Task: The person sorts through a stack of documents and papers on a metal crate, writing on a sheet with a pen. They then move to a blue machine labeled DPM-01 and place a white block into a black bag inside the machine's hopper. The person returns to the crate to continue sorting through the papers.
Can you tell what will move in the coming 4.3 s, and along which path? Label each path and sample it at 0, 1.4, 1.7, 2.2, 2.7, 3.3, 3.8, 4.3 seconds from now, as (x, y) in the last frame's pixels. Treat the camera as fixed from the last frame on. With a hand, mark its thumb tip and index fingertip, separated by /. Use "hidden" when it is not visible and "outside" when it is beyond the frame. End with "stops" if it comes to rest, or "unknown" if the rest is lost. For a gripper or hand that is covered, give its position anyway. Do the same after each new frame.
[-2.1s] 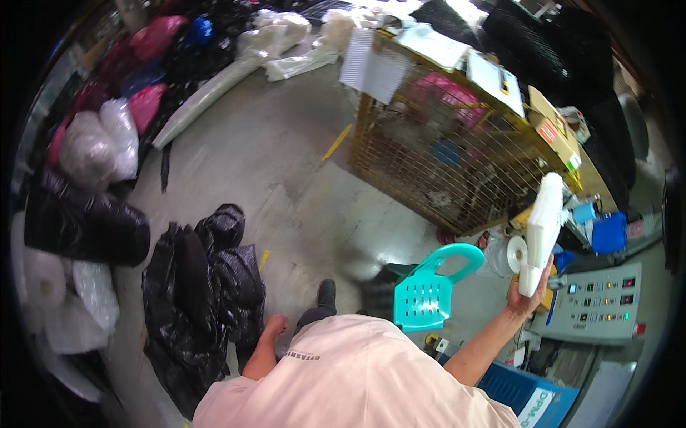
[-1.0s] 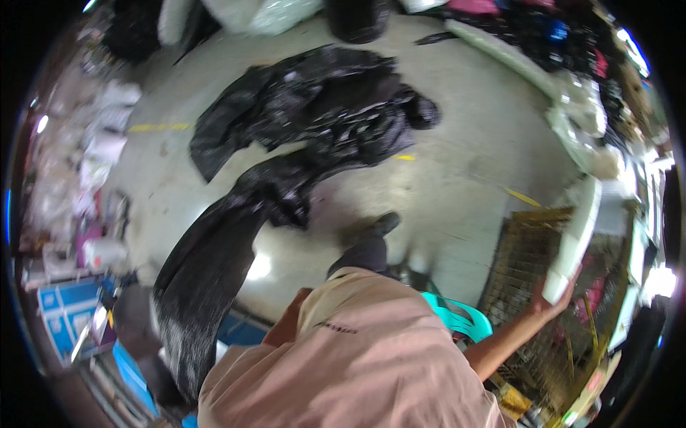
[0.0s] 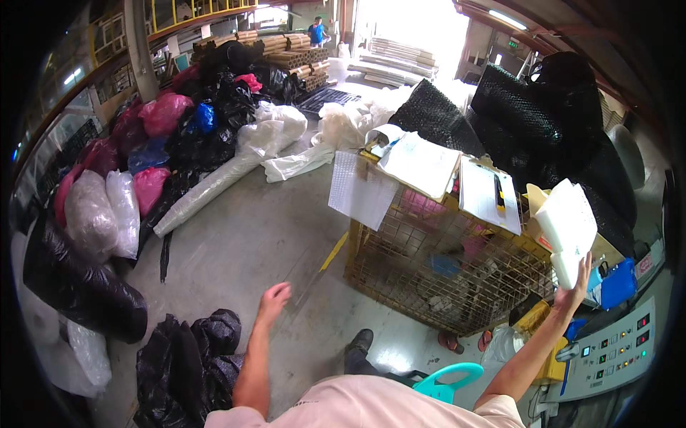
white foam block: (567, 229) (537, 190) stops
handwritten form sheets with printed backs: (420, 164) (420, 164) (420, 164) (420, 164) (419, 164) (422, 150) (384, 149) (381, 156)
left hand: (286, 291)/(287, 286) (411, 195)/(422, 173) (414, 204)/(425, 183) (415, 201)/(423, 183) (428, 209)/(434, 188) (408, 151)/(407, 147) (356, 133)/(352, 124) (350, 141)/(347, 130)
right hand: (584, 262)/(587, 251) (506, 199)/(510, 190) (451, 200)/(456, 188) (444, 203)/(444, 191) (439, 208)/(437, 196) (437, 180)/(441, 167) (429, 206)/(431, 188) (437, 206)/(436, 197)

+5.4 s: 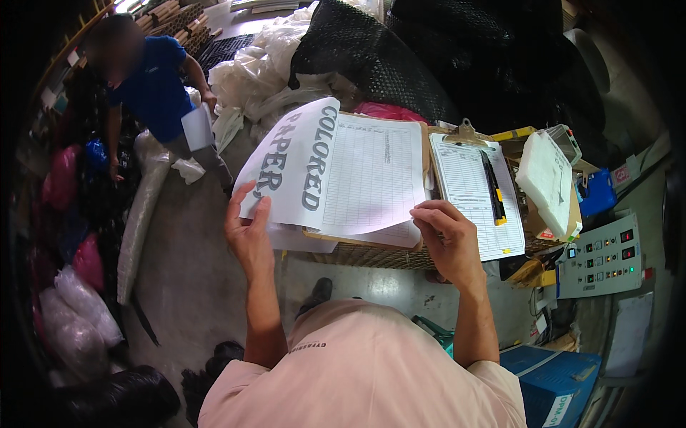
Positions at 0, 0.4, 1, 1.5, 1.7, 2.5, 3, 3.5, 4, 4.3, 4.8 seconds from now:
handwritten form sheets with printed backs: (316, 173) (338, 170) (370, 163) (370, 163) (352, 151) (366, 152) (366, 151) (367, 150) (360, 159) (352, 160) (329, 165)
left hand: (266, 199)/(252, 180) (329, 209)/(320, 180) (358, 205)/(355, 193) (358, 205)/(351, 197) (330, 193)/(322, 187) (363, 212)/(358, 207) (378, 201)/(370, 197) (374, 212)/(372, 203) (364, 212)/(362, 207) (319, 191)/(316, 188) (243, 177)/(249, 178)
right hand: (419, 223)/(416, 213) (406, 212)/(403, 199) (396, 205)/(392, 186) (407, 195)/(412, 187) (407, 204)/(409, 197) (410, 191)/(411, 176) (430, 159)/(419, 154) (416, 158)/(409, 147) (403, 180)/(396, 174) (399, 196)/(398, 175) (404, 196)/(398, 179)

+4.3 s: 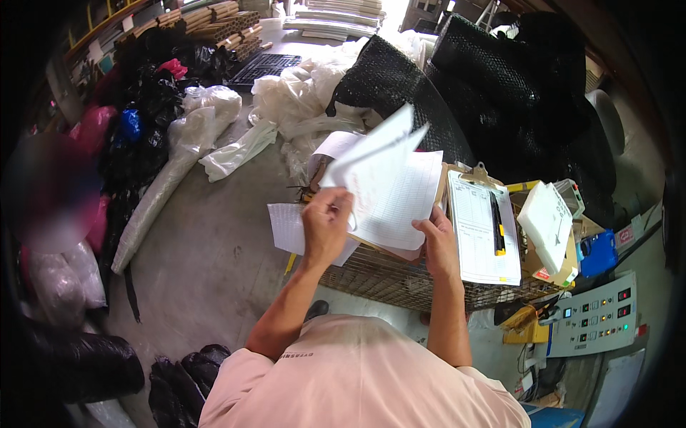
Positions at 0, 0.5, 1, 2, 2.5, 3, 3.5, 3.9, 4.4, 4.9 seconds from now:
handwritten form sheets with printed backs: (381, 180) (361, 180) (357, 177) (389, 185) (385, 190) (386, 186) (388, 182) (387, 183) (383, 184) (384, 191)
left hand: (350, 197)/(347, 196) (288, 171)/(292, 174) (260, 176)/(264, 175) (364, 238)/(350, 176) (348, 230)/(316, 172) (337, 219)/(317, 185) (340, 192)/(333, 167) (332, 189)/(331, 164) (334, 182)/(346, 168) (335, 196)/(347, 176)
right hand: (415, 216)/(416, 201) (419, 218)/(416, 204) (423, 215)/(421, 198) (413, 211)/(409, 206) (430, 193)/(413, 197) (426, 196)/(411, 195) (450, 185)/(417, 181) (445, 189)/(412, 189) (447, 194)/(416, 193) (430, 196)/(410, 196)

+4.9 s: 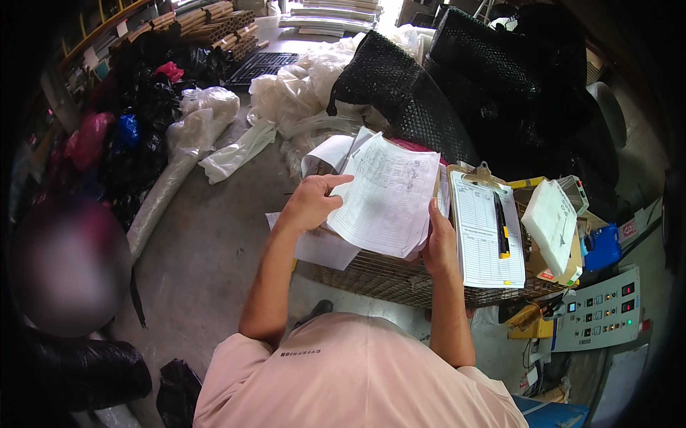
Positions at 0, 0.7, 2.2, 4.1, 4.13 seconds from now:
handwritten form sheets with printed backs: (386, 195) (382, 193) (349, 175) (391, 192) (392, 192)
left hand: (336, 201)/(348, 179) (357, 148)/(347, 136) (306, 122)/(329, 127) (368, 145)/(365, 145) (367, 144)/(365, 144)
right hand: (433, 200)/(413, 199) (415, 215)/(409, 204) (413, 217)/(416, 214) (419, 219)/(418, 208) (419, 220)/(417, 209)

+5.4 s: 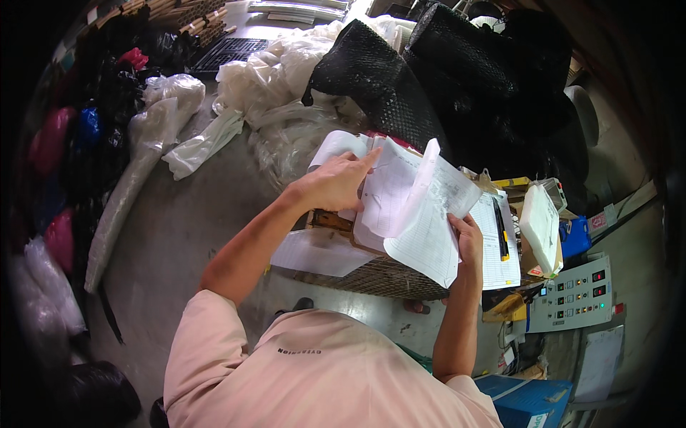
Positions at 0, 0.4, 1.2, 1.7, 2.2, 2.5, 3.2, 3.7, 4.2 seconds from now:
handwritten form sheets with printed backs: (423, 212) (439, 207) (442, 200) (479, 211) (456, 249) (474, 282) (513, 371) (503, 391) (505, 385)
left hand: (356, 200)/(377, 147) (362, 183)/(373, 148) (369, 190)/(372, 185) (372, 188)/(380, 175) (434, 230)/(435, 207) (448, 249)/(444, 236) (498, 354)/(519, 330) (509, 364)/(523, 350) (512, 354)/(523, 344)
right hand: (451, 215)/(447, 207) (458, 212)/(454, 203) (473, 212)/(476, 200) (496, 226)/(501, 212) (493, 256)/(497, 246) (510, 283)/(511, 284) (522, 389)/(518, 393) (518, 409)/(515, 406) (519, 405)/(512, 406)

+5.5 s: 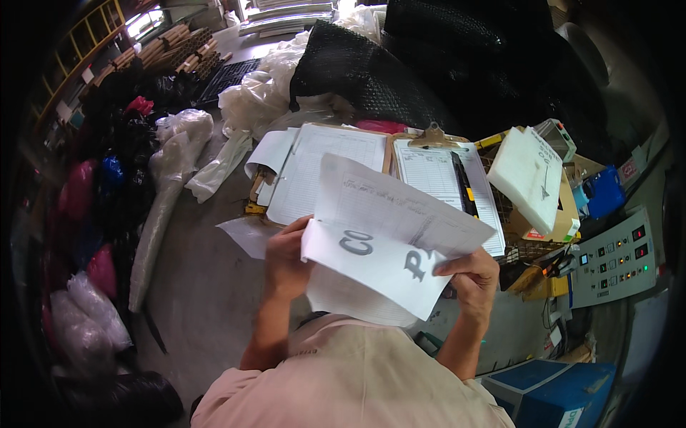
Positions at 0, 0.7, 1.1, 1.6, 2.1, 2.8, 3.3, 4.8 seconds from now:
handwritten form sheets with printed backs: (386, 238) (168, 269) (160, 256) (163, 261) (154, 282) (209, 248) (235, 249) (302, 256)
blank ruled form sheet: (322, 155) (322, 155) (332, 181) (323, 170) (332, 163) (329, 162) (327, 178) (338, 151)
left hand: (315, 245)/(320, 228) (146, 260)/(141, 250) (149, 255)/(144, 244) (151, 261)/(144, 247) (152, 257)/(157, 235) (221, 221)/(245, 196) (234, 217)/(255, 192) (255, 239)/(267, 215)
right hand: (446, 280)/(438, 272) (390, 207)/(383, 194) (380, 243)/(376, 237) (374, 201)/(379, 198) (386, 191)/(389, 178) (369, 166)/(379, 172) (354, 212)/(365, 214) (367, 202)/(364, 196)

